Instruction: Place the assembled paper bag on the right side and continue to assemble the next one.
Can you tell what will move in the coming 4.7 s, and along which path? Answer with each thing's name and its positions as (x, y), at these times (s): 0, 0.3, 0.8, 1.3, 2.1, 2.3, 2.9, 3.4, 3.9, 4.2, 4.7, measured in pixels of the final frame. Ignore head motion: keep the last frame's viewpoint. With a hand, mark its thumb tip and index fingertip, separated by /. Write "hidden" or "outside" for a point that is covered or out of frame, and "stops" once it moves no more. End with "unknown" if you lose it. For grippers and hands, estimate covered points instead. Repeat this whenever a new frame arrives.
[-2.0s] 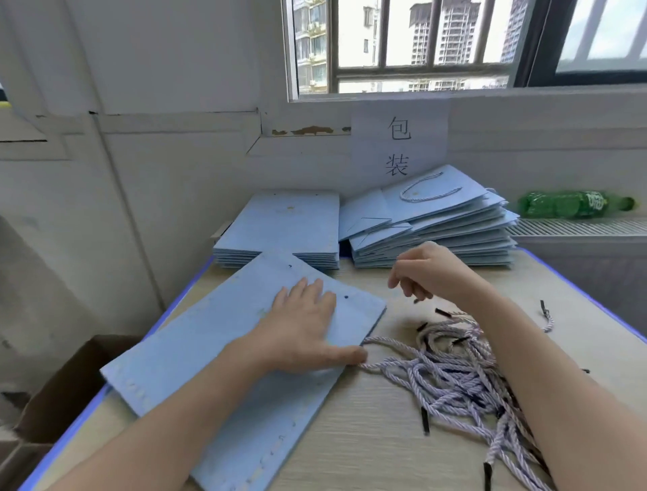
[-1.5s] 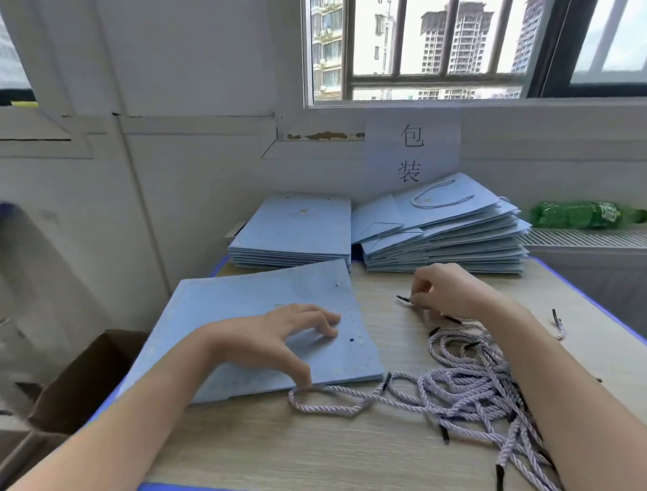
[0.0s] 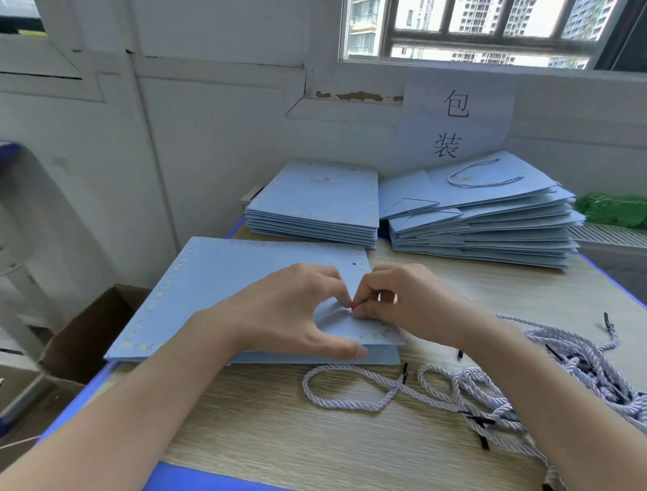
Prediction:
light blue paper bag: (258, 299) (260, 297) (258, 296) (252, 290) (208, 318) (209, 318) (230, 321) (245, 326) (255, 334) (253, 334) (236, 313)
lavender twisted rope handle: (382, 299) (402, 289) (401, 281) (374, 267) (376, 319) (384, 321) (380, 309) (367, 290) (370, 288) (361, 280) (341, 287)
left hand: (367, 349)/(360, 311) (370, 322)/(376, 277) (365, 289)/(373, 287) (371, 313)/(364, 282) (367, 296)/(340, 282) (378, 332)/(361, 283) (363, 310)/(365, 283) (372, 321)/(361, 285) (408, 356)/(369, 298) (395, 339)/(366, 293) (369, 304)/(358, 288)
right hand: (349, 311)/(350, 310) (378, 259)/(379, 263) (396, 270)/(391, 286) (374, 286)/(370, 297) (411, 296)/(419, 311) (396, 311)/(408, 317) (409, 292)/(402, 291) (400, 272)/(400, 278) (382, 290)/(367, 293) (361, 291)/(358, 282) (378, 280)/(375, 291)

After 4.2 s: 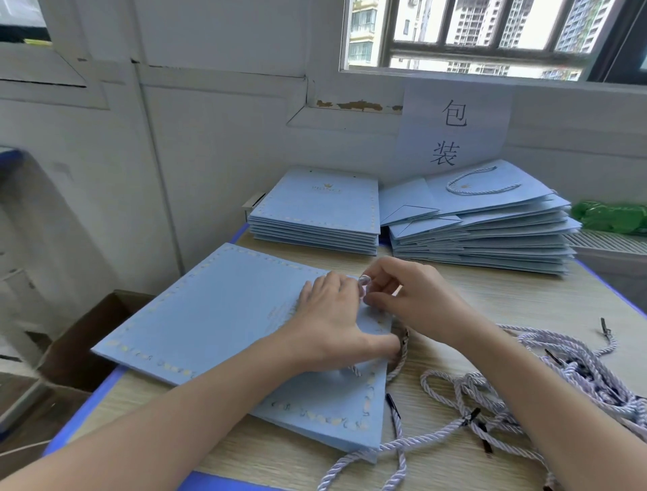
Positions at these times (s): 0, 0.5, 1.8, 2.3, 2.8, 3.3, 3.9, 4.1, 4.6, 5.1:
light blue paper bag: (258, 339) (241, 319) (281, 304) (268, 275) (325, 213) (273, 304) (255, 327) (261, 327) (262, 302) (265, 300)
lavender twisted rope handle: (364, 286) (345, 293) (369, 310) (389, 298) (460, 296) (439, 298) (401, 368) stops
lavender twisted rope handle: hidden hidden hidden hidden hidden hidden (500, 331) (450, 321) (405, 308) (406, 313)
left hand: (399, 344)/(369, 299) (373, 310)/(360, 294) (372, 373)/(381, 314) (376, 285)/(353, 283) (364, 264)/(364, 249) (380, 289)/(372, 275) (377, 315)/(366, 291) (407, 342)/(369, 293) (376, 321)/(357, 287) (380, 341)/(359, 283)
right hand: (364, 297)/(361, 288) (380, 286)/(377, 297) (425, 278)/(426, 280) (392, 315)/(360, 281) (471, 188)/(471, 201) (394, 261)/(397, 274) (464, 318)/(470, 320) (402, 285)/(404, 288) (390, 309)/(383, 302) (390, 308)/(381, 307)

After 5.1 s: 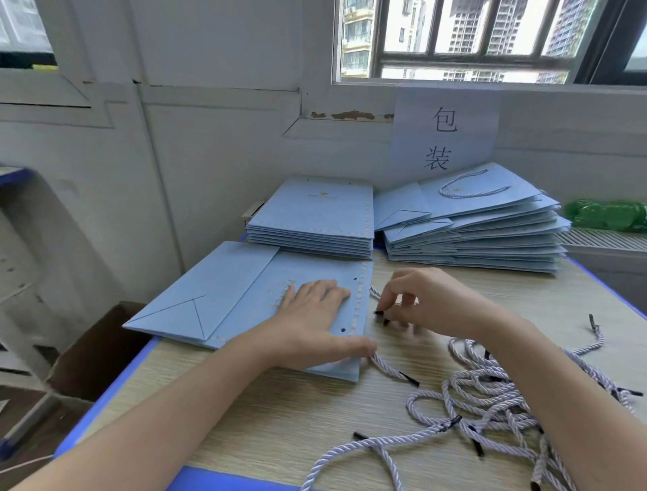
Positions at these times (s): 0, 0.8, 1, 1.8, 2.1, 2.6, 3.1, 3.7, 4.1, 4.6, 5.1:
light blue paper bag: (263, 306) (263, 304) (262, 304) (261, 302) (258, 302) (259, 302) (255, 306) (266, 330) (265, 330) (266, 324) (262, 321)
lavender twisted rope handle: (399, 314) (443, 311) (446, 311) (357, 286) (355, 286) (384, 305) (392, 312) (365, 285) (360, 288) (349, 298) (343, 297)
left hand: (374, 342)/(354, 286) (370, 339)/(351, 280) (371, 341)/(350, 281) (349, 295)/(325, 309) (356, 299)/(349, 292) (329, 290)/(333, 270) (338, 285)/(330, 277) (390, 351)/(359, 309) (376, 337)/(357, 307) (369, 311)/(349, 313) (357, 302)/(337, 315)
right hand: (384, 310)/(376, 309) (348, 308)/(335, 320) (346, 311)/(330, 323) (351, 292)/(356, 315) (340, 317)/(347, 327) (394, 284)/(395, 310) (391, 314)/(393, 312) (368, 300)/(368, 301) (358, 298)/(358, 299) (392, 273)/(381, 283) (362, 299)/(368, 301)

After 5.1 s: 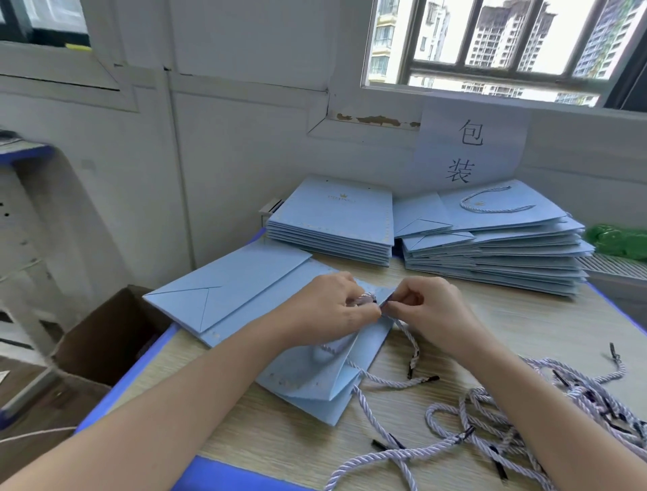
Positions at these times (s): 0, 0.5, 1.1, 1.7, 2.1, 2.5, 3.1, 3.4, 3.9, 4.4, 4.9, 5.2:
light blue paper bag: (281, 319) (274, 305) (275, 298) (364, 213) (345, 221) (373, 228) (336, 222) (381, 227) (391, 237) (356, 287) (356, 365) (363, 366)
lavender twisted rope handle: (372, 417) (372, 417) (372, 417) (518, 138) (486, 98) (441, 193) (357, 123) hidden hidden hidden hidden hidden
lavender twisted rope handle: (359, 302) (381, 298) (370, 350) (357, 70) (257, 116) (309, 165) (302, 159) (370, 130) (364, 337) stops
left hand: (380, 309)/(355, 319) (368, 307)/(355, 306) (369, 302)/(359, 309) (317, 74)/(313, 82) (228, 131)/(224, 139) (291, 199)/(284, 206) (331, 94)/(325, 113) (353, 134)/(369, 132) (327, 248)/(295, 232) (327, 188)/(287, 177) (364, 297)/(347, 260) (365, 283)/(350, 255)
right hand: (380, 306)/(386, 308) (415, 284)/(437, 302) (366, 319)/(383, 334) (458, 105)/(465, 108) (533, 98)/(527, 121) (446, 222)/(451, 246) (461, 40)/(420, 118) (452, 147)/(441, 150) (453, 215)/(452, 208) (445, 234)/(462, 240) (375, 274)/(387, 252) (374, 290)/(379, 264)

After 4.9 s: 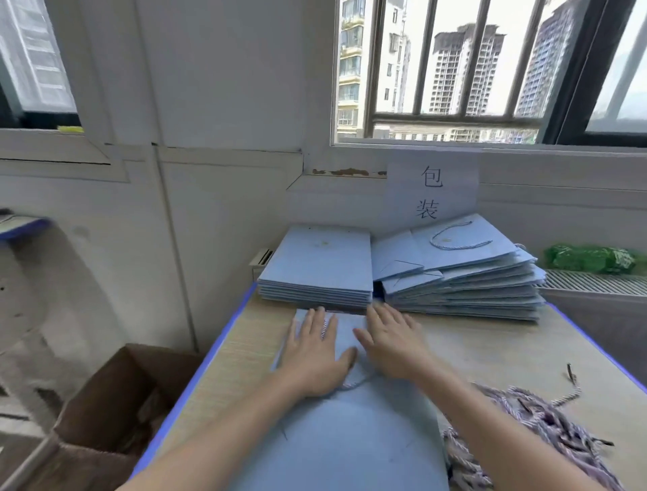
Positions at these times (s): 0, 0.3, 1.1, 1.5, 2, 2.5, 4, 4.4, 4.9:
light blue paper bag: (349, 410) (356, 410) (349, 414) (374, 302) (429, 242) (426, 251) (451, 248) stops
light blue paper bag: (321, 257) (321, 257) (321, 257) (321, 257) (321, 257) (324, 248) (314, 251) (325, 231) (349, 325)
left hand: (350, 345)/(332, 309) (349, 331)/(334, 304) (365, 351)/(325, 300) (389, 232)/(366, 188) (382, 265)/(359, 254) (357, 278)/(353, 273) (344, 273)/(353, 272) (336, 238)/(345, 242) (311, 282)/(311, 272)
right hand: (357, 323)/(367, 299) (358, 337)/(362, 310) (377, 331)/(384, 316) (424, 222)/(423, 200) (481, 236)/(494, 228) (475, 242)/(484, 233) (410, 284)/(410, 261) (413, 242)/(418, 244) (433, 313)/(408, 301)

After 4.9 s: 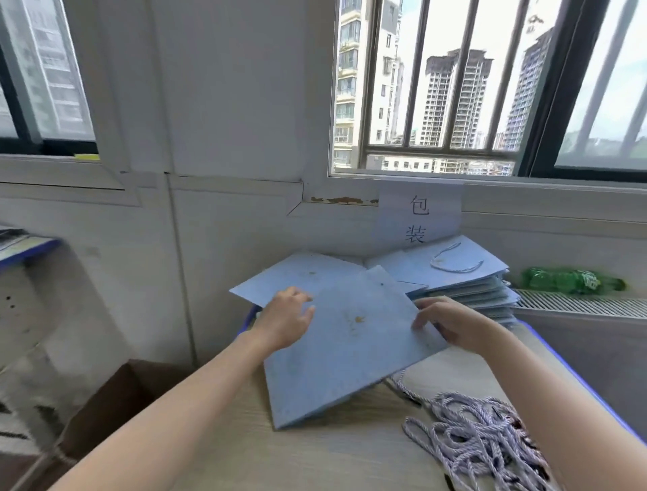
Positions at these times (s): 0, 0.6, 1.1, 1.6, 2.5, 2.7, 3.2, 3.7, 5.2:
light blue paper bag: (346, 342) (331, 404) (294, 434) (290, 421) (290, 419) (290, 419) (290, 388) (291, 386) (300, 391)
lavender twisted rope handle: hidden hidden (385, 375) (391, 358) (377, 356) (370, 353) (392, 358) (389, 362) (363, 365)
left hand: (312, 303)/(312, 293) (341, 303)/(332, 302) (351, 365)/(329, 346) (358, 367)/(348, 352) (374, 381)/(361, 371) (362, 376)/(354, 364) (348, 395)/(348, 351) (365, 409)/(338, 371) (348, 387)/(336, 388)
right hand: (420, 331)/(398, 320) (396, 362)/(399, 359) (381, 356)/(384, 362) (420, 336)/(420, 340) (381, 365)/(387, 367) (376, 352)/(372, 354) (374, 358)/(375, 361) (350, 374)/(344, 377) (338, 388)/(349, 402)

